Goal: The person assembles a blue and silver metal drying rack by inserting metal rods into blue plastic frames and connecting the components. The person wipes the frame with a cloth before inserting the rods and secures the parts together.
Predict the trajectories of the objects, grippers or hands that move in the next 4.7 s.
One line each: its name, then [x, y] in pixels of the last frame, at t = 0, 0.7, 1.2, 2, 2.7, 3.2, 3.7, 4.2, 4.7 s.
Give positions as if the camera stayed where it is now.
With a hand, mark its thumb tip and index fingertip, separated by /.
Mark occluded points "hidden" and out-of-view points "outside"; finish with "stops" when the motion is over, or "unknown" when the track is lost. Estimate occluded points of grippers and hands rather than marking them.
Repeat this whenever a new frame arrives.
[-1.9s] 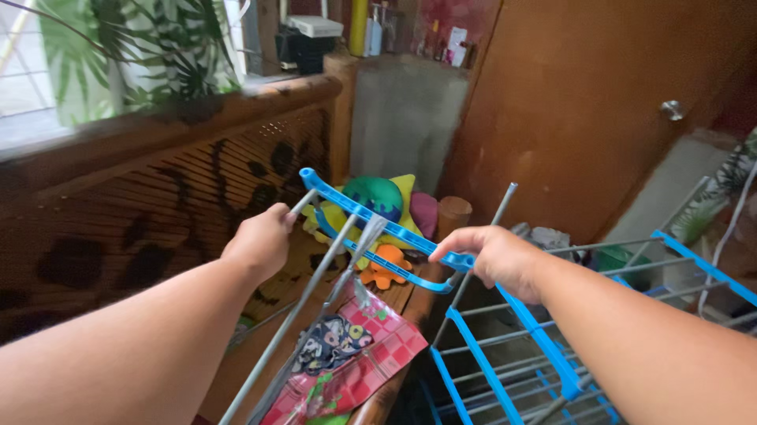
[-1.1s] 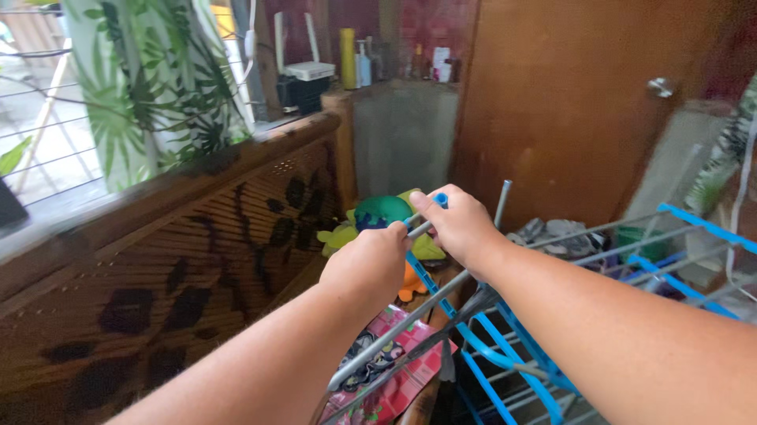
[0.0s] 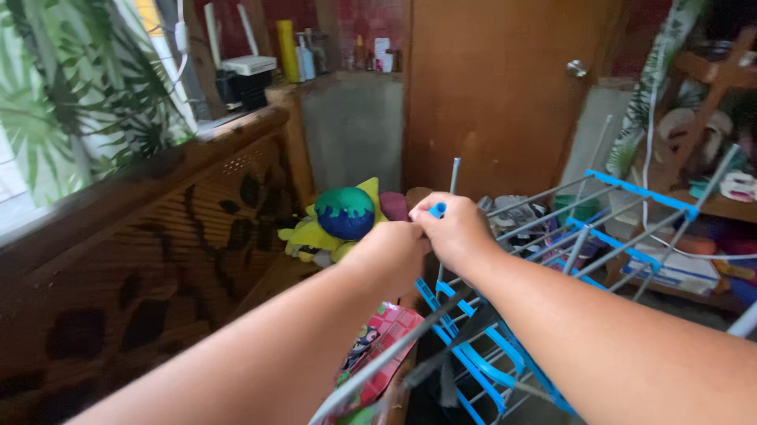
blue-handled rack frame with crossbar: [396, 348] [396, 299] [330, 324] [341, 293] [300, 368] [292, 417] [294, 413] outside [273, 349]
silver metal rod: hidden [138, 320] [83, 369] [95, 346] [255, 252] [219, 348] [184, 348] hidden hidden
left hand: [408, 272]/[406, 269] [359, 247]/[364, 231] [353, 234]/[340, 238] [340, 230]/[339, 231] [262, 264]/[255, 264] [204, 370]/[218, 342] [168, 380]/[167, 352] [276, 348]/[281, 356] [283, 352]/[273, 362]
right hand: [413, 212]/[412, 218] [381, 200]/[377, 210] [354, 195]/[364, 209] [343, 188]/[343, 204] [364, 224]/[365, 228] [348, 248]/[349, 257] [345, 250]/[347, 260] [299, 259]/[300, 264] [312, 263]/[312, 239]

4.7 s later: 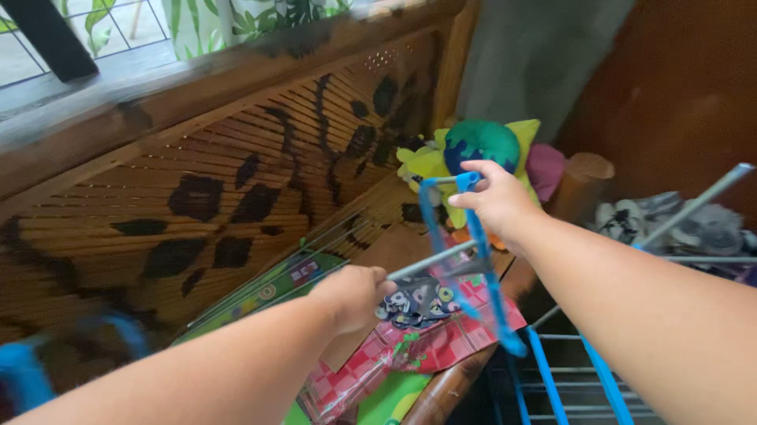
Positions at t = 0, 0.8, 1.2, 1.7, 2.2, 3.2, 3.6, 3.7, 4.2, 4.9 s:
blue-handled rack frame with crossbar: [384, 280] [336, 261] [328, 266] [333, 246] [333, 230] [361, 177] [427, 119] [556, 104] [435, 224] [477, 215]
navy patterned cloth: [418, 301] [418, 301] [414, 285] [438, 240] [406, 239] [559, 109] [507, 243] [533, 182] [587, 178] [355, 291]
left hand: [394, 290]/[380, 291] [345, 263]/[334, 273] [336, 266]/[326, 279] [339, 254]/[327, 263] [340, 236]/[324, 247] [368, 197]/[345, 203] [434, 160]/[410, 165] [475, 187]/[448, 184] [412, 255]/[374, 255] [322, 275]/[297, 265]
right hand: [457, 203]/[466, 171] [414, 281]/[405, 273] [417, 302]/[415, 303] [441, 210]/[447, 215] [410, 162]/[439, 146] [624, 44]/[603, 65] [526, 72]/[489, 104] [500, 109]/[481, 100] [578, 110]/[585, 97] [387, 198]/[399, 170]

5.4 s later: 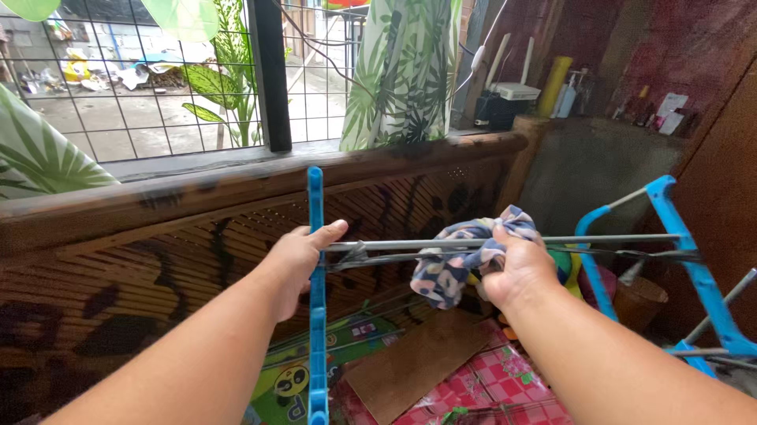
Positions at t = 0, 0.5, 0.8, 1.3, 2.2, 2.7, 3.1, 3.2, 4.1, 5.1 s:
blue-handled rack frame with crossbar: [461, 243] [473, 235] [474, 224] [382, 277] [378, 281] [355, 287] [374, 275] [372, 274] [373, 270] [372, 265]
navy patterned cloth: [464, 254] [410, 233] [396, 250] [417, 218] [386, 293] [378, 312] [379, 288] [375, 287] [387, 289] [384, 281]
left hand: [338, 228]/[329, 237] [376, 220]/[376, 236] [367, 211]/[373, 244] [355, 210]/[362, 237] [361, 218]/[387, 237] [349, 220]/[377, 243] [345, 209]/[360, 235] [346, 208]/[362, 230] [351, 203]/[364, 230] [349, 203]/[359, 236]
right hand: [500, 227]/[511, 220] [408, 224]/[414, 214] [387, 239]/[385, 218] [414, 164]/[418, 168] [392, 211]/[389, 209] [370, 234]/[365, 230] [400, 208]/[393, 196] [390, 215]/[380, 198] [394, 211]/[389, 196] [397, 207]/[391, 204]

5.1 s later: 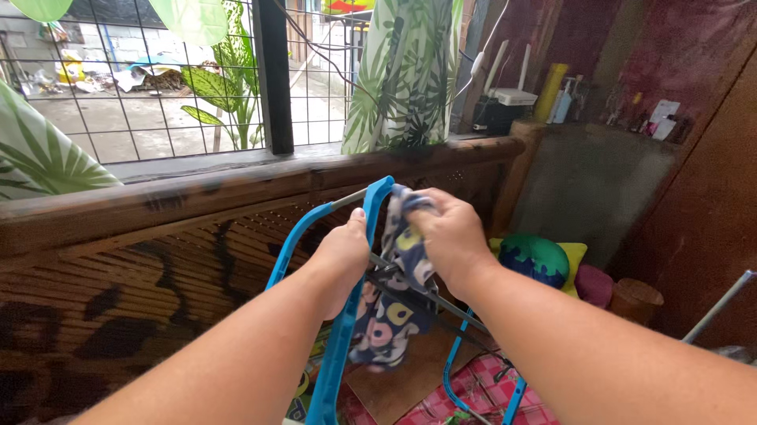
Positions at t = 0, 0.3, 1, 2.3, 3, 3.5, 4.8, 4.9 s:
blue-handled rack frame with crossbar: [381, 269] [354, 286] [375, 262] [385, 230] [396, 240] [427, 263] [454, 313] [445, 321]
navy patterned cloth: [393, 283] [392, 317] [402, 288] [358, 353] [444, 290] [403, 322] [466, 247] [481, 241]
left hand: [358, 209]/[367, 241] [357, 201]/[375, 233] [364, 209]/[379, 209] [385, 195]/[389, 206] [399, 214]/[408, 210] [421, 224]/[421, 218] [364, 222]/[367, 238] [374, 216]/[378, 231]
right hand: [405, 212]/[399, 210] [380, 245]/[372, 233] [375, 234]/[367, 230] [374, 266]/[382, 260] [484, 185]/[465, 185] [419, 221]/[412, 206] [442, 172]/[426, 176] [408, 186]/[401, 197]

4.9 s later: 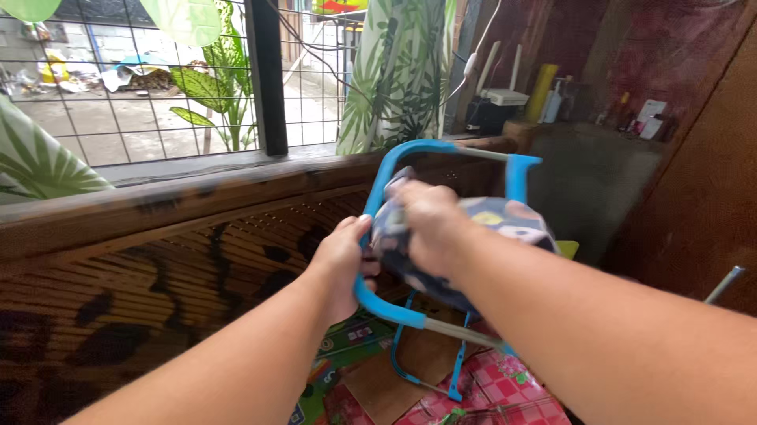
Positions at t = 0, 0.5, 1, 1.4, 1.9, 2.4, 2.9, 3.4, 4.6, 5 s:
blue-handled rack frame with crossbar: [438, 321] [442, 247] [422, 307] [441, 278] [450, 271] [425, 240] [496, 257] [592, 250] [403, 253] [406, 303]
navy patterned cloth: [473, 236] [478, 263] [465, 257] [497, 290] [456, 203] [526, 264] [437, 370] stops
left hand: [364, 217]/[368, 232] [359, 207]/[364, 224] [373, 225]/[378, 237] [421, 234]/[418, 259] [330, 223]/[337, 244] [301, 234]/[309, 255] [410, 212]/[415, 234] [468, 271]/[468, 280] [119, 254]/[121, 285] [238, 268]/[236, 301]
right hand: [398, 185]/[391, 197] [365, 299]/[372, 300] [438, 152]/[431, 163] [440, 177]/[435, 186] [599, 132]/[560, 148] [544, 192]/[536, 196] [507, 250]/[513, 252] [714, 258]/[691, 262] [551, 239]/[529, 262] [586, 276]/[599, 271]

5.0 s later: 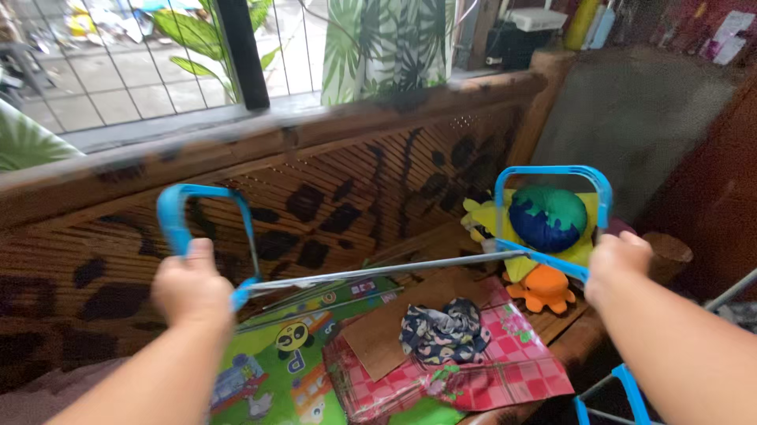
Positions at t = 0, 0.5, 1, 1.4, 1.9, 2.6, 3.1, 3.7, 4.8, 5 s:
blue-handled rack frame with crossbar: [390, 270] [367, 271] [388, 269] [386, 273] [394, 261] [332, 240] [372, 269] [440, 299] [421, 296] [425, 287]
navy patterned cloth: [445, 332] [445, 332] [445, 332] [438, 329] [418, 316] [360, 219] [429, 246] [444, 148] [587, 273] [640, 254]
left hand: [201, 239]/[205, 272] [319, 240]/[332, 250] [312, 265]/[324, 272] [299, 276]/[311, 283] [326, 252]/[338, 263] [365, 212]/[371, 208] [312, 214]/[290, 206] [362, 180]/[376, 193] [353, 168]/[369, 190] [339, 161]/[358, 183]
right hand: [604, 237]/[622, 231] [439, 264]/[433, 253] [437, 329]/[433, 324] [437, 343]/[437, 345] [428, 294]/[426, 299] [360, 223]/[353, 211] [446, 246]/[441, 212] [434, 135]/[461, 122] [628, 216]/[640, 221] outside

